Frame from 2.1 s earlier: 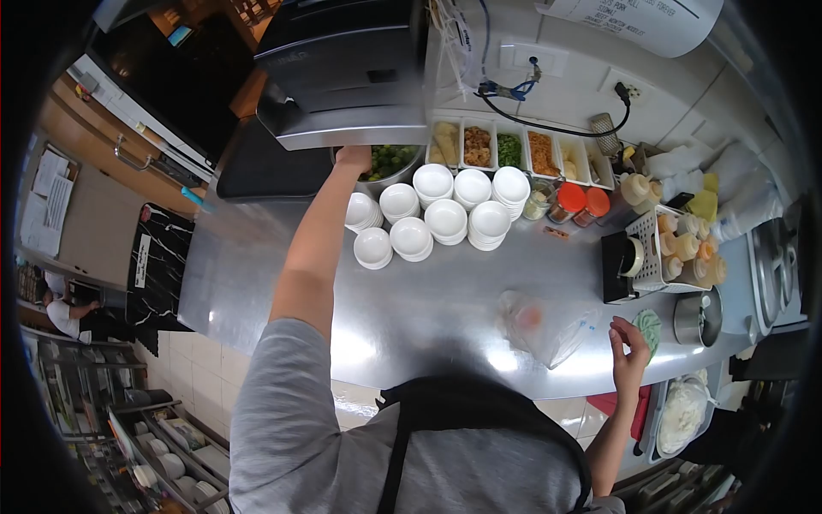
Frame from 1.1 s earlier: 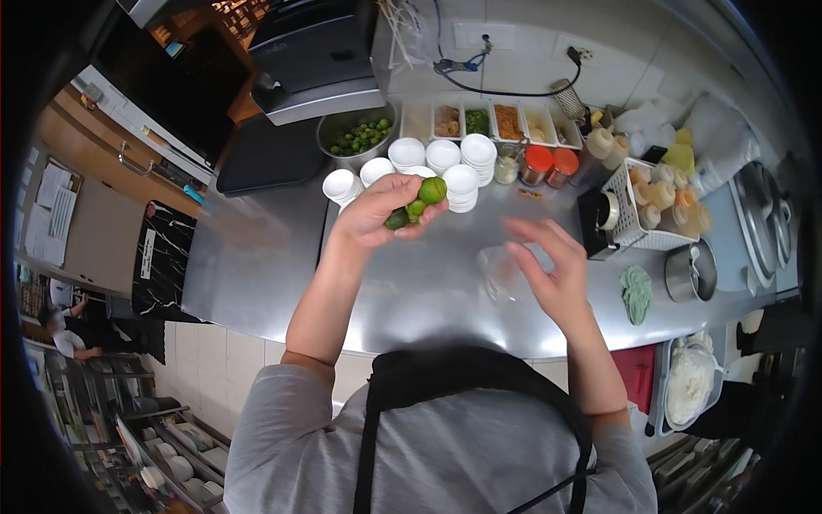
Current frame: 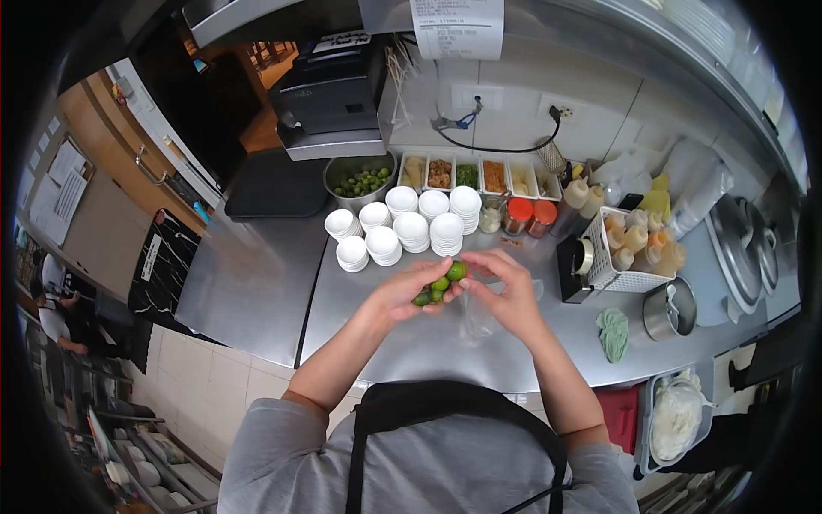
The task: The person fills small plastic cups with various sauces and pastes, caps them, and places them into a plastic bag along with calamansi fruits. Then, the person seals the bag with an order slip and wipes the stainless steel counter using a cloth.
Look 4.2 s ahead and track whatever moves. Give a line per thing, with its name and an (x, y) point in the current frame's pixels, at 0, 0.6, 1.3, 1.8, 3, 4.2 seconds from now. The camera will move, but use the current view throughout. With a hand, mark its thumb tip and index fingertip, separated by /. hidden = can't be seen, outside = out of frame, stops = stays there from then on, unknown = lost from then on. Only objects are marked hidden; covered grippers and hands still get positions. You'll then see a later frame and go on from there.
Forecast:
handful of green calamansi: (439, 284) (413, 279) (391, 307) (393, 293) (433, 289) (474, 334)
white printed order slip: (459, 26) (460, 47) (458, 45) (461, 33) stops
left hand: (444, 251)/(463, 276) (412, 259)/(436, 277) (385, 291)/(409, 303) (385, 275)/(410, 287) (431, 272)/(449, 274) (452, 287)/(457, 281)
right hand: (467, 284)/(466, 259) (482, 72)/(477, 53) (474, 59)/(476, 56) (499, 101)/(505, 82) (452, 296)/(442, 274) (527, 319)/(525, 312)

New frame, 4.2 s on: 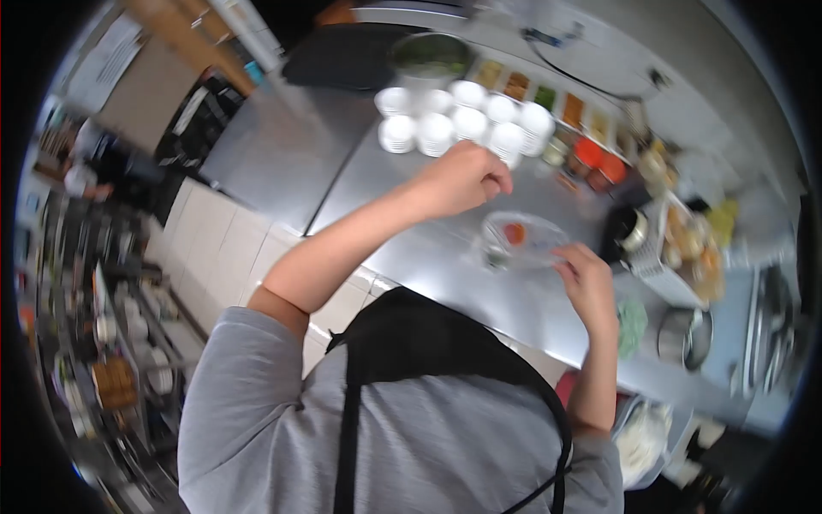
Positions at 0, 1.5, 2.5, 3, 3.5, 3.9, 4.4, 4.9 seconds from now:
clear plastic bag: (520, 240) (509, 248) (509, 248) (505, 238) (497, 244) (492, 234) (495, 234) (509, 240)
left hand: (493, 191)/(500, 187) (249, 192)/(249, 191) (472, 221)/(475, 198) (495, 227)/(503, 218) (475, 221)/(482, 210) (483, 216)/(482, 211) (517, 275)/(526, 237) (516, 268)/(528, 229)
right hand: (560, 264)/(561, 254) (341, 235)/(334, 189) (523, 254)/(525, 248) (497, 236)/(499, 231) (481, 234)/(486, 235) (499, 235)/(506, 225) (502, 227)/(503, 222) (519, 242)/(527, 239)

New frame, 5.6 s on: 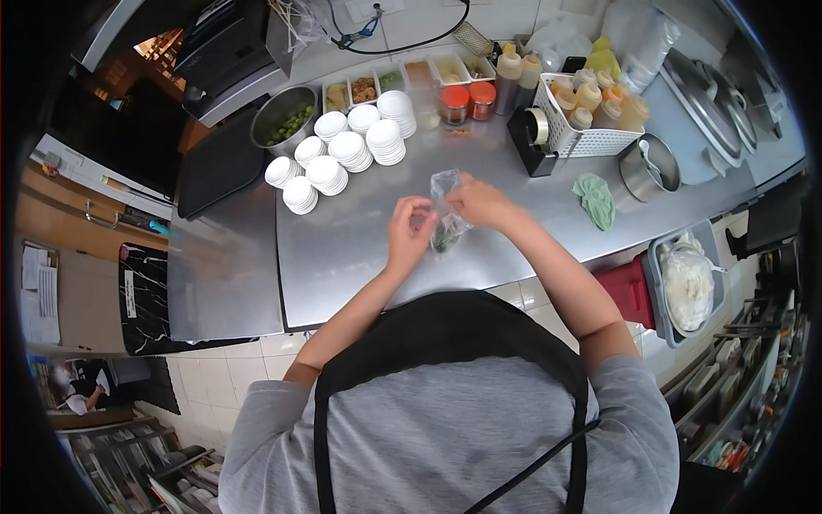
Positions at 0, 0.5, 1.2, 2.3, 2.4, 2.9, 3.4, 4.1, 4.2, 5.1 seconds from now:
clear plastic bag: (447, 213) (441, 226) (447, 216) (464, 217) (465, 217) (459, 221) (454, 198) (446, 220) (447, 208) (471, 125)
left hand: (440, 221)/(435, 203) (427, 253)/(430, 250) (440, 222)/(432, 200) (470, 234)/(471, 212) (470, 231)/(472, 213) (464, 228)/(459, 210) (451, 216)/(445, 201) (435, 223)/(434, 213) (437, 210)/(439, 200) (474, 108)/(471, 104)
right hand: (453, 205)/(452, 206) (452, 217)/(460, 213) (469, 208)/(461, 201) (469, 210)/(473, 206) (473, 202)/(476, 200) (455, 218)/(456, 204) (436, 230)/(433, 220) (467, 230)/(473, 235) (487, 209)/(489, 207) (477, 125)/(473, 128)

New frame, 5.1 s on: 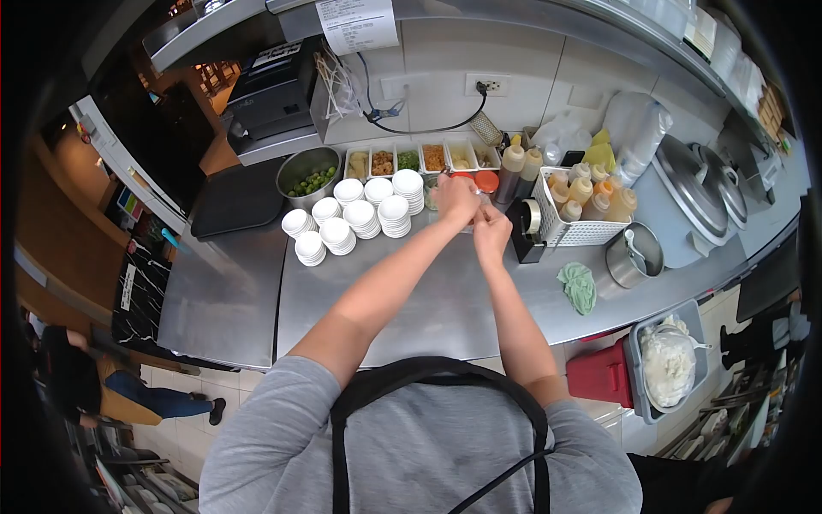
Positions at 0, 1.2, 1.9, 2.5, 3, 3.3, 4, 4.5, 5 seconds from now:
clear plastic bag: (470, 213) (470, 284) (461, 310) (431, 299) (369, 276) (368, 272) (390, 254) stops
white printed order slip: (357, 23) (357, 23) (357, 23) (357, 23) (357, 23) (378, 48) (416, 230) (422, 266) (412, 272)
piece of clear tape: hidden hidden hidden hidden hidden hidden hidden (538, 248) (508, 270)
left hand: (475, 198)/(473, 194) (455, 265)/(454, 250) (442, 271)/(436, 264) (434, 277)/(433, 268) (370, 269)/(367, 262) (370, 271)/(367, 259) (404, 216)/(411, 210) (411, 251)/(418, 251) (401, 259)/(410, 259)
right hand: (475, 213)/(471, 216) (471, 269)/(475, 255) (453, 268)/(453, 258) (431, 236)/(428, 235) (392, 53)/(399, 38) (408, 54)/(417, 49) (469, 234)/(469, 228) (541, 234)/(537, 238) (513, 271)/(511, 274)

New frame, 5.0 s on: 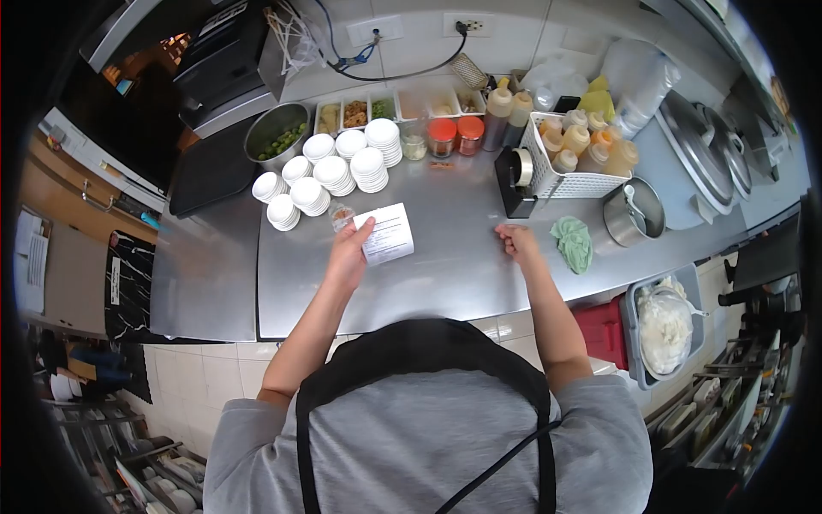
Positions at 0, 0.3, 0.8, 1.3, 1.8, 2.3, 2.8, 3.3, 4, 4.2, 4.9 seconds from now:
clear plastic bag: (342, 217) (342, 217) (316, 230) (292, 214) (295, 204) (322, 221) (374, 192) hidden hidden hidden hidden
white printed order slip: (384, 234) (396, 243) (368, 266) (340, 227) (342, 222) (347, 225) (348, 203) (355, 206) stops
piece of clear tape: (496, 224) (396, 207) (361, 246) hidden hidden hidden hidden hidden hidden hidden hidden
green cloth: (572, 244) (572, 244) (572, 244) (572, 244) (572, 244) (572, 244) (575, 234) (499, 279) (437, 230) (340, 296) (220, 328)
left hand: (370, 221)/(381, 219) (383, 227)/(396, 227) (337, 243)/(331, 227) (332, 203)/(333, 200) (333, 209)/(328, 195) (339, 218)/(324, 187) (339, 195)/(328, 175) (334, 221)/(316, 201) (333, 353)/(322, 342) (348, 423)/(339, 422) (350, 485)/(353, 488)
right hand: (501, 226)/(499, 228) (406, 217)/(403, 209) (363, 248)/(365, 243) (337, 210)/(341, 206) (337, 201)/(342, 197) (345, 211)/(348, 205) (561, 239)/(564, 228) (491, 302)/(486, 285) (430, 261)/(421, 240) (348, 320)/(331, 306) (231, 349)/(217, 336)

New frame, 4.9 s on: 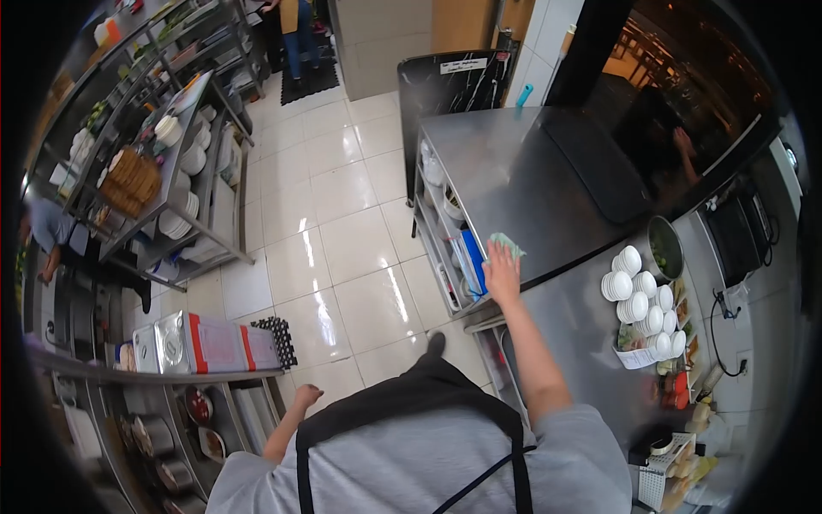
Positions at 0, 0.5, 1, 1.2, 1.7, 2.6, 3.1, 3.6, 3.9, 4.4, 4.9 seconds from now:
green cloth: (503, 248) (559, 165) (477, 110) (554, 176) hidden hidden hidden hidden hidden hidden hidden
left hand: (323, 393)/(317, 393) (321, 309)/(315, 310) (317, 266)/(311, 271) (288, 276)/(284, 284) (249, 203)/(247, 208) (214, 146)/(215, 152) (227, 79)/(229, 81) (218, 68)/(220, 69) (214, 59)/(216, 59) (214, 51)/(217, 46) (202, 59)/(203, 56)
right hand: (483, 265)/(491, 243) (544, 162)/(558, 163) (466, 124)/(472, 116) (549, 182)/(558, 178) (491, 57)/(505, 56) (221, 75)/(219, 73) (277, 62)/(277, 62) (246, 55)/(246, 55) (243, 54)/(245, 55) (257, 53)/(258, 54) (229, 55)/(229, 56)

